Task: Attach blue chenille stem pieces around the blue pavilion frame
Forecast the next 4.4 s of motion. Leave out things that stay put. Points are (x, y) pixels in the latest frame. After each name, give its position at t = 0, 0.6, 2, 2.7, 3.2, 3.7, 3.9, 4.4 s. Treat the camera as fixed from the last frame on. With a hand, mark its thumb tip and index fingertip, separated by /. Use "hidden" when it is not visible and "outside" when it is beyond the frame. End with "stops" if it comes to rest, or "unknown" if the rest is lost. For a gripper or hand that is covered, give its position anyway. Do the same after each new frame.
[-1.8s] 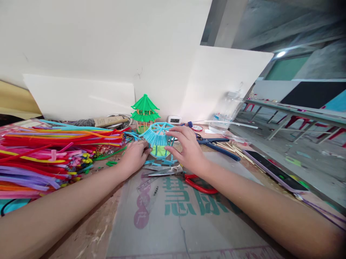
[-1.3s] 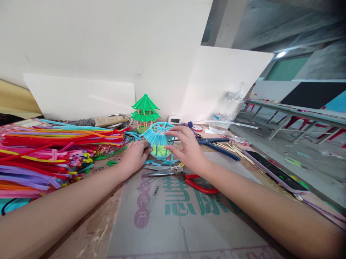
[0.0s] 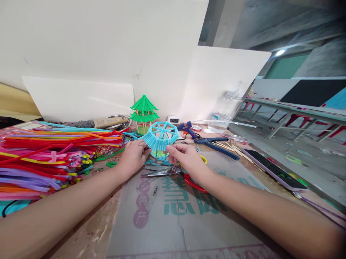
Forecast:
left hand: (149, 150)/(146, 154) (150, 149)/(147, 153) (163, 123)/(161, 128) (163, 148)/(168, 132) (164, 145)/(164, 134) (166, 146)/(163, 136) (166, 148)/(167, 132) (167, 144)/(168, 135)
right hand: (165, 146)/(170, 159) (166, 144)/(167, 154) (168, 150)/(164, 150) (168, 151)/(167, 153) stops

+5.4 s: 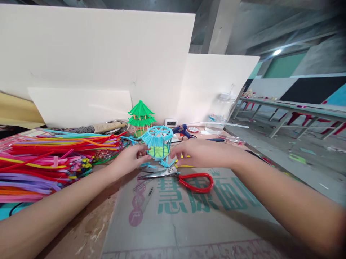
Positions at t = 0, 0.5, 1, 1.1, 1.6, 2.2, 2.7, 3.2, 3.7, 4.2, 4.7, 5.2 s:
scissors with red and yellow handles: (173, 172) (173, 172) (173, 172) (173, 172) (189, 160) (185, 160) (185, 160) (185, 159) (184, 160) (184, 171) (173, 175) (173, 175)
left hand: (152, 157)/(150, 155) (154, 157)/(154, 158) (150, 153)/(145, 158) (148, 151)/(145, 157) (143, 149)/(145, 150) (143, 151)/(145, 153) (144, 151)/(143, 155) (145, 151)/(144, 155) (145, 151)/(144, 155) (146, 150)/(144, 155) (147, 152)/(144, 157) (147, 153)/(144, 157)
right hand: (178, 162)/(172, 161) (172, 178)/(171, 177) (193, 176)/(176, 169) (191, 172)/(172, 167) (202, 173)/(188, 159) (194, 172)/(183, 163) (192, 170)/(184, 166) (190, 169)/(185, 167) (188, 172)/(189, 170) (192, 184)/(181, 171) (175, 161)/(175, 155) (159, 150)/(161, 137)

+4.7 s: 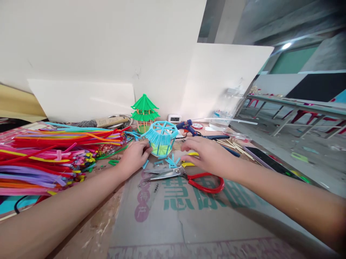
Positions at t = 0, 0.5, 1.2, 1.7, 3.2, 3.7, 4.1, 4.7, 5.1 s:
left hand: (152, 148)/(148, 153) (152, 149)/(148, 153) (152, 149)/(148, 154) (151, 149)/(147, 153) (152, 150)/(149, 153) (153, 151)/(150, 154) (154, 152)/(151, 155) (144, 136)/(143, 140) (158, 121)/(153, 124)
right hand: (182, 158)/(182, 152) (166, 146)/(168, 132) (165, 150)/(166, 131) (169, 146)/(171, 143) (170, 141)/(171, 153) (177, 135)/(177, 144) (170, 142)/(174, 150) (179, 132)/(178, 147) (183, 129)/(175, 146)

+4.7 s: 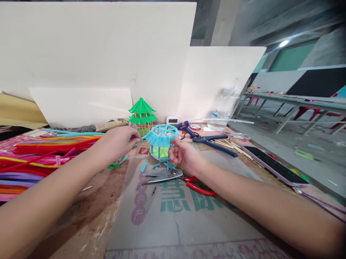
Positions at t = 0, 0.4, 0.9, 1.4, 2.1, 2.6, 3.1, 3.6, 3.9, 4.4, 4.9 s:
left hand: (140, 139)/(140, 143) (153, 124)/(148, 127) (159, 132)/(156, 129) (169, 139)/(174, 133) (161, 129)/(157, 128) (167, 142)/(163, 135) (164, 133)/(161, 135) (150, 107)/(149, 116) (157, 120)/(155, 124) (166, 140)/(162, 136) (165, 140)/(161, 136)
right hand: (174, 134)/(173, 148) (178, 131)/(170, 148) (183, 131)/(178, 141) (170, 137)/(173, 141) (174, 137)/(171, 141) (169, 141)/(170, 151) (169, 141)/(171, 152) (170, 141)/(172, 152) (171, 140)/(173, 152) (172, 140)/(172, 151) (171, 140)/(174, 155)

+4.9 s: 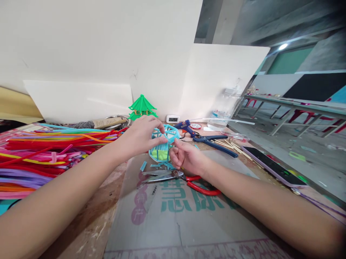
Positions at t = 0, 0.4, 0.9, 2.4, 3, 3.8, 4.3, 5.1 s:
left hand: (167, 139)/(163, 135) (170, 137)/(164, 135) (171, 139)/(165, 136) (157, 122)/(152, 122) (159, 133)/(157, 135) (136, 111)/(134, 113) (165, 135)/(165, 137) (148, 107)/(148, 113)

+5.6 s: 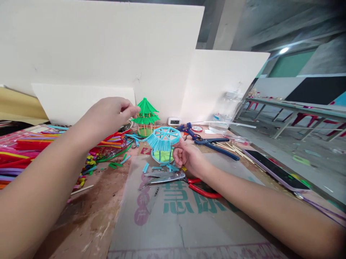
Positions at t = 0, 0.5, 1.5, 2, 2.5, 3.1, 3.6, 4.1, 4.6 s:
left hand: (137, 110)/(132, 120) (143, 115)/(139, 119) (171, 142)/(168, 143) (173, 143)/(168, 144) (171, 140)/(167, 142) (163, 123)/(163, 125) (146, 152)/(146, 148) (154, 155)/(154, 156) (147, 150)/(152, 153)
right hand: (179, 138)/(175, 151) (179, 138)/(176, 152) (174, 145)/(175, 152) (175, 143)/(174, 152) (176, 141)/(176, 153) (176, 140)/(175, 148) (182, 143)/(184, 150) (185, 158)/(181, 159) (197, 140)/(200, 143)

